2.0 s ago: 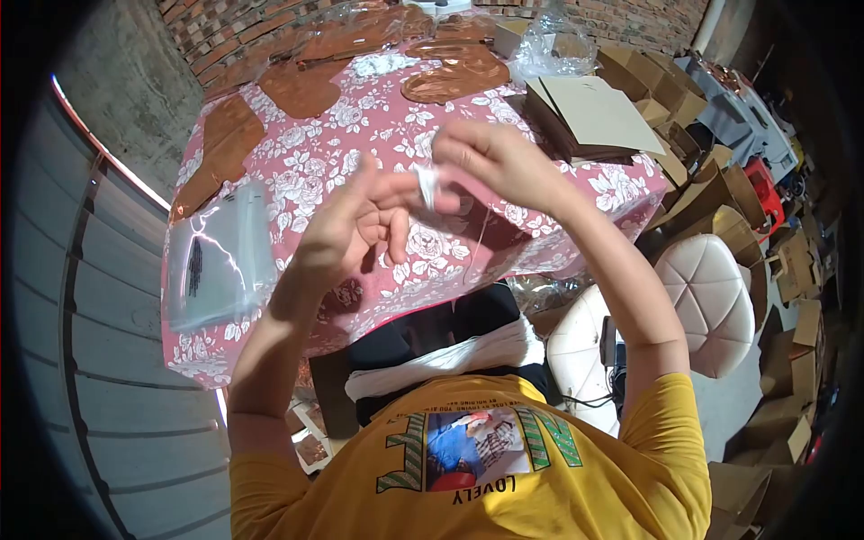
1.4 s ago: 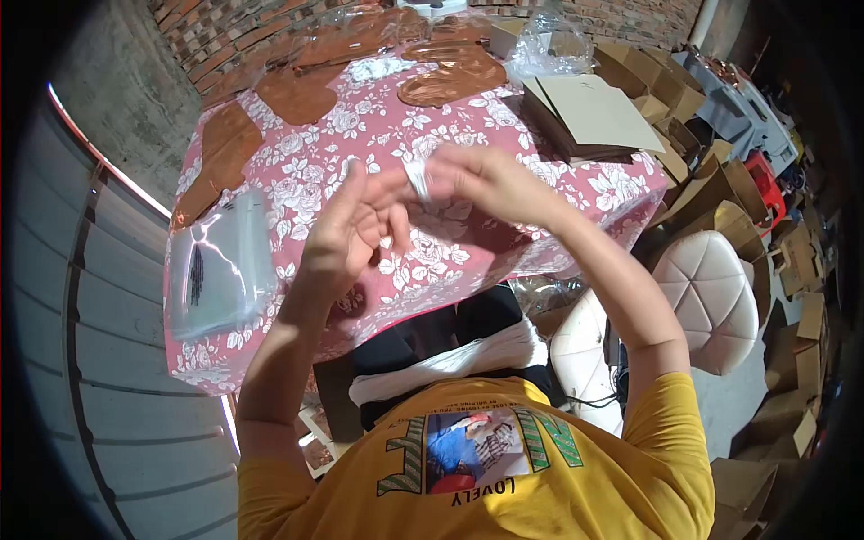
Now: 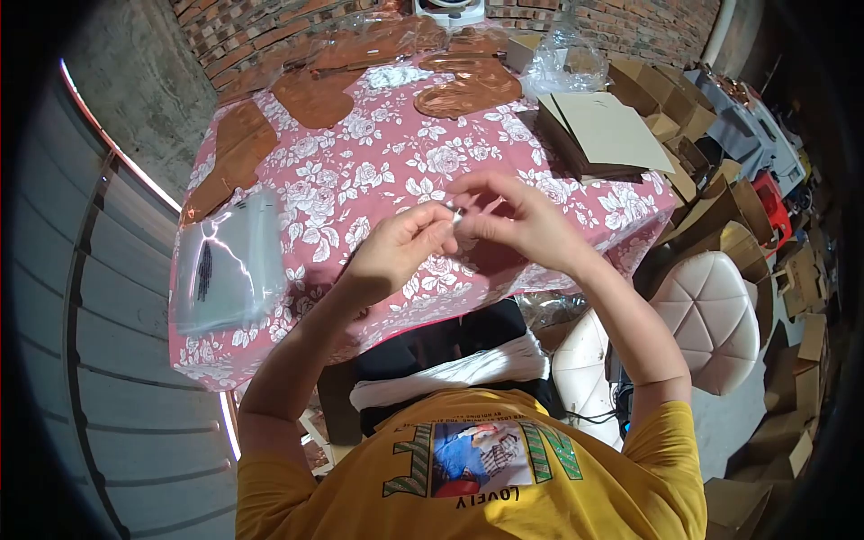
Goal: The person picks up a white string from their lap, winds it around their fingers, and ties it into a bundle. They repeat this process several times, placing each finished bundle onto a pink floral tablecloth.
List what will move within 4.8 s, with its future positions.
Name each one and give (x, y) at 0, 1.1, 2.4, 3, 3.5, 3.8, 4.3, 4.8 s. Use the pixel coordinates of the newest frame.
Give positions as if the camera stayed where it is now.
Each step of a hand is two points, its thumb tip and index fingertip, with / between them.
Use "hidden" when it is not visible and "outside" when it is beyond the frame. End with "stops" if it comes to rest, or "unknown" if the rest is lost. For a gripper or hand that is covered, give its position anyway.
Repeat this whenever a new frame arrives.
white string: (456, 217) (456, 235) (383, 112) hidden hidden hidden hidden hidden
white string: hidden hidden hidden hidden hidden (461, 351) (495, 294) (443, 316)
left hand: (445, 226)/(453, 230) (444, 239)/(452, 240) (395, 119)/(388, 118) (377, 80)/(374, 79) (462, 316)/(464, 308) (446, 343)/(449, 340) (484, 296)/(499, 290) (458, 262)/(468, 276)
right hand: (468, 217)/(458, 196) (474, 252)/(473, 239) (491, 213)/(463, 220) (543, 297)/(528, 306) (493, 331)/(491, 329) (481, 344)/(481, 343) (505, 297)/(503, 290) (492, 266)/(461, 277)

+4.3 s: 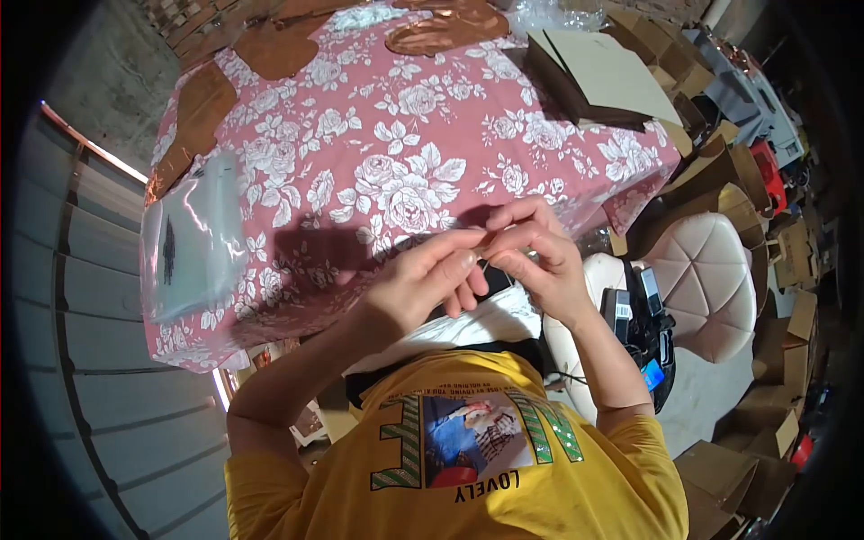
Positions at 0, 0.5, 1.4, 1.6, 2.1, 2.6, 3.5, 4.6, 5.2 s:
white string: (481, 258) (417, 288) (427, 178) (450, 168) (397, 63) (390, 67) (402, 107) (406, 121) (414, 143)
left hand: (467, 261)/(485, 251) (432, 223)/(446, 238) (414, 171)/(453, 156) (413, 123)/(435, 91) (354, 70)/(404, 53) (277, 46)/(397, 59) (288, 70)/(410, 101) (364, 129)/(411, 115) (398, 140)/(426, 145)
right hand: (492, 262)/(489, 253) (476, 225)/(438, 237) (459, 178)/(452, 189) (459, 120)/(447, 138) (427, 92)/(415, 95) (421, 112)/(419, 121) (431, 83)/(431, 88) (421, 117)/(404, 120) (428, 141)/(419, 110)

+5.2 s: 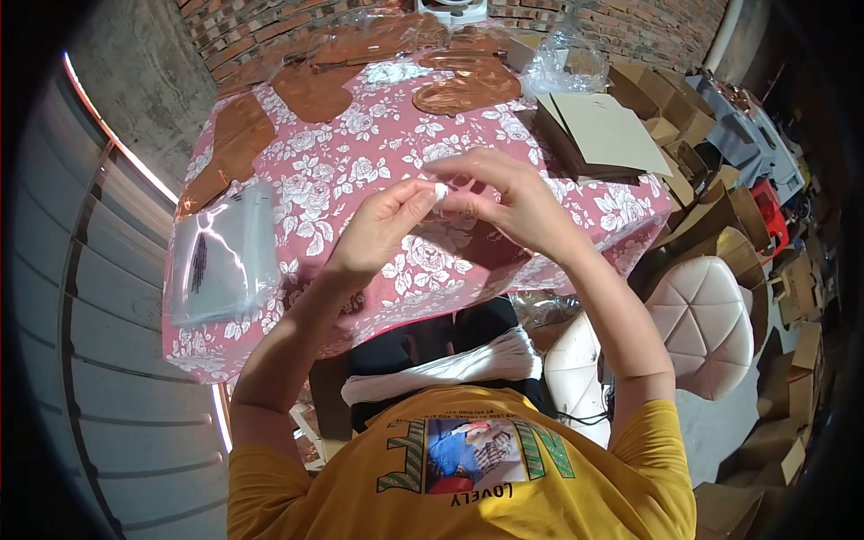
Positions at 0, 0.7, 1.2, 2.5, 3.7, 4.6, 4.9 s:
white string: (440, 194) (439, 214) (469, 225) hidden hidden hidden hidden
white string: hidden hidden hidden (507, 323) (465, 331) (460, 290) (456, 280)
left hand: (427, 192)/(448, 197) (413, 174)/(439, 185) (452, 244)/(451, 236) (377, 89)/(374, 89) (457, 328)/(455, 328) (459, 226)/(470, 250) (456, 270)/(461, 278)
right hand: (451, 194)/(445, 169) (456, 210)/(460, 201) (465, 216)/(467, 212) (523, 317)/(521, 315) (471, 327)/(468, 329) (492, 248)/(471, 265) (482, 241)/(478, 256)

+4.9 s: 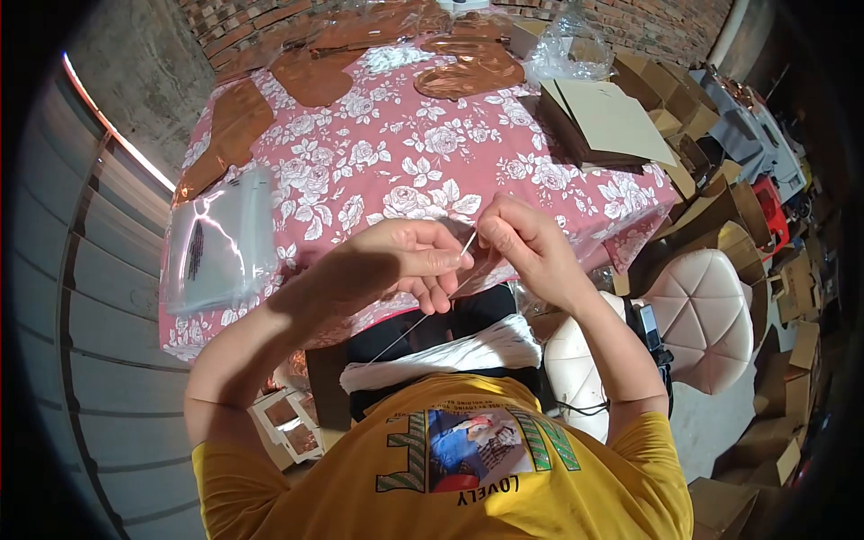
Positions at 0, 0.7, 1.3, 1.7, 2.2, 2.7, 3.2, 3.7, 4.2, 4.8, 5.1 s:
white string: (459, 263) (467, 127) (465, 130) (459, 129) (443, 141) (429, 123) (427, 127) (438, 174) (440, 177) (444, 171) (436, 191)
left hand: (460, 253)/(465, 262) (456, 132)/(475, 113) (428, 106)/(452, 125) (375, 83)/(469, 127) (375, 98)/(441, 138) (348, 97)/(431, 121) (354, 113)/(433, 125) (430, 176)/(455, 179) (429, 181)/(437, 181) (421, 162)/(437, 154) (435, 160)/(455, 180)
right hand: (486, 223)/(482, 239) (483, 165)/(470, 182) (486, 127)/(474, 134) (503, 91)/(495, 96) (467, 148)/(467, 154) (453, 154)/(453, 156) (445, 169)/(445, 176) (457, 157)/(450, 173) (460, 181)/(462, 183) (462, 170)/(465, 165) (457, 189)/(460, 177)

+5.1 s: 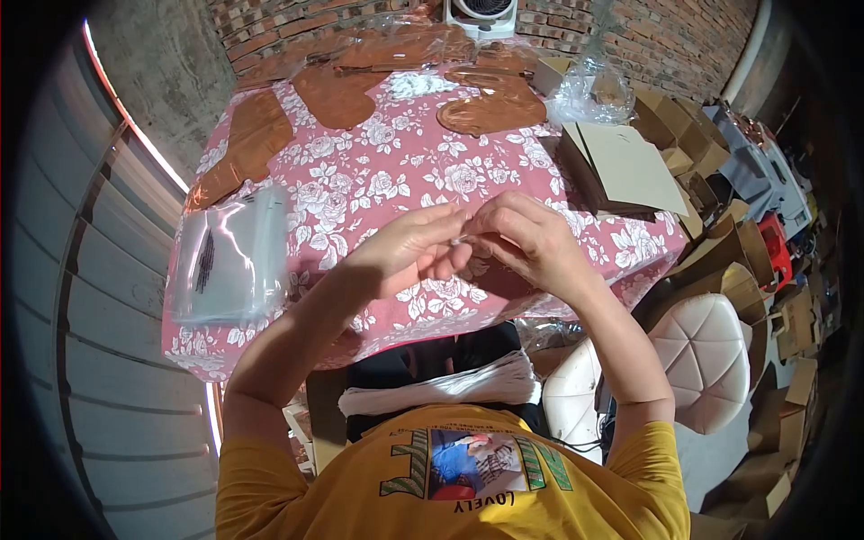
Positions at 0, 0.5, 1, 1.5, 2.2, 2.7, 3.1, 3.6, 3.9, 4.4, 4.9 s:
white string: (458, 240) (479, 242) hidden hidden hidden hidden hidden hidden hidden hidden hidden
white string: hidden hidden hidden (524, 338) (442, 364) (455, 359) (455, 360) (482, 330) (504, 306) (500, 307) (504, 259)
left hand: (459, 209)/(476, 229) (458, 248)/(453, 250) (383, 82)/(380, 82) (393, 84)/(391, 80) (426, 361)/(428, 356) (447, 355)/(446, 356) (444, 344)/(440, 343) (472, 315)/(472, 321) (481, 302)/(482, 265) (495, 309)/(501, 316) (481, 240)/(504, 235)
right hand: (479, 242)/(483, 230) (478, 231)/(481, 228) (523, 283)/(497, 283) (546, 336)/(543, 338) (461, 359)/(463, 359) (466, 354)/(470, 351) (470, 348)/(472, 346) (501, 322)/(479, 338) (521, 300)/(517, 314) (510, 287)/(506, 302) (530, 241)/(514, 246)

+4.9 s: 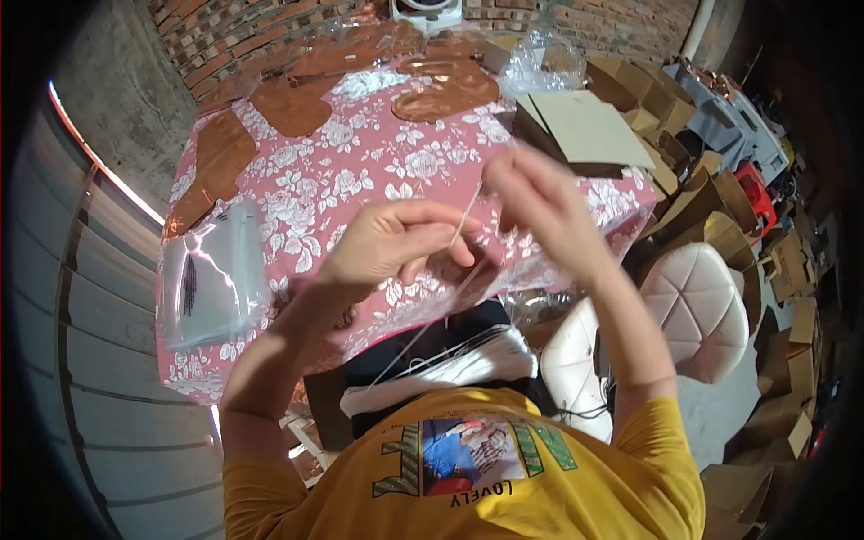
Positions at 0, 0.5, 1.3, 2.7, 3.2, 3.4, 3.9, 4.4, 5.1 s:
white string: (462, 227) (434, 137) (448, 189) (425, 168) (440, 189) (440, 185) (462, 204) (464, 231) (461, 229)
left hand: (437, 212)/(460, 205) (407, 145)/(426, 132) (365, 144)/(426, 162) (373, 159)/(422, 175) (436, 196)/(458, 198) (439, 195)/(454, 185) (453, 215)/(455, 207) (462, 225)/(463, 235) (451, 224)/(453, 230)
right hand: (482, 204)/(469, 213) (454, 154)/(448, 162) (458, 151)/(450, 151) (441, 190)/(443, 199) (454, 177)/(450, 194) (454, 190)/(447, 197) (483, 187)/(474, 211) (476, 226)/(472, 217) (472, 232)/(476, 226)

